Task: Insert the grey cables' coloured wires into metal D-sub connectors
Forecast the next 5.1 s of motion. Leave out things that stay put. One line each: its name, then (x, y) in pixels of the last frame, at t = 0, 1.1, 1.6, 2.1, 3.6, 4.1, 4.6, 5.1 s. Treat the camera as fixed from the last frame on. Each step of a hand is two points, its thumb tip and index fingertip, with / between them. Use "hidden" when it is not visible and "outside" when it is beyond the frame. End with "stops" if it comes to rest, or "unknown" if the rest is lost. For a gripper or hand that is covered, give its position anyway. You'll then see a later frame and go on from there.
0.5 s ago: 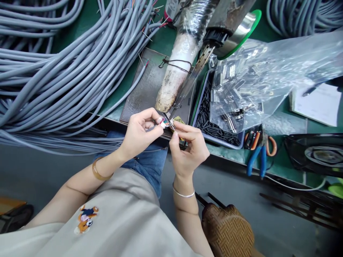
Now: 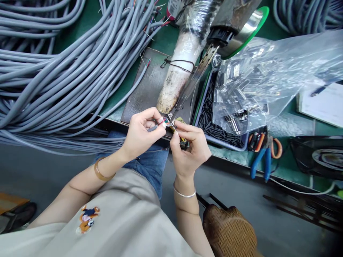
grey cable with coloured wires and metal D-sub connector: (168, 121) (166, 125) (166, 125) (166, 122) (172, 151) (164, 143) (164, 130) (167, 123)
left hand: (165, 127)/(160, 127) (169, 133)/(161, 131) (167, 132)/(160, 132) (165, 130)/(159, 131) (164, 162)/(165, 165) (163, 151)/(159, 149) (165, 138)/(154, 136) (166, 128)/(159, 128)
right hand: (174, 132)/(174, 135) (172, 136)/(172, 139) (173, 135)/(172, 139) (172, 132)/(173, 135) (177, 140)/(181, 147) (165, 150)/(164, 143) (190, 146)/(196, 141) (173, 134)/(172, 138)

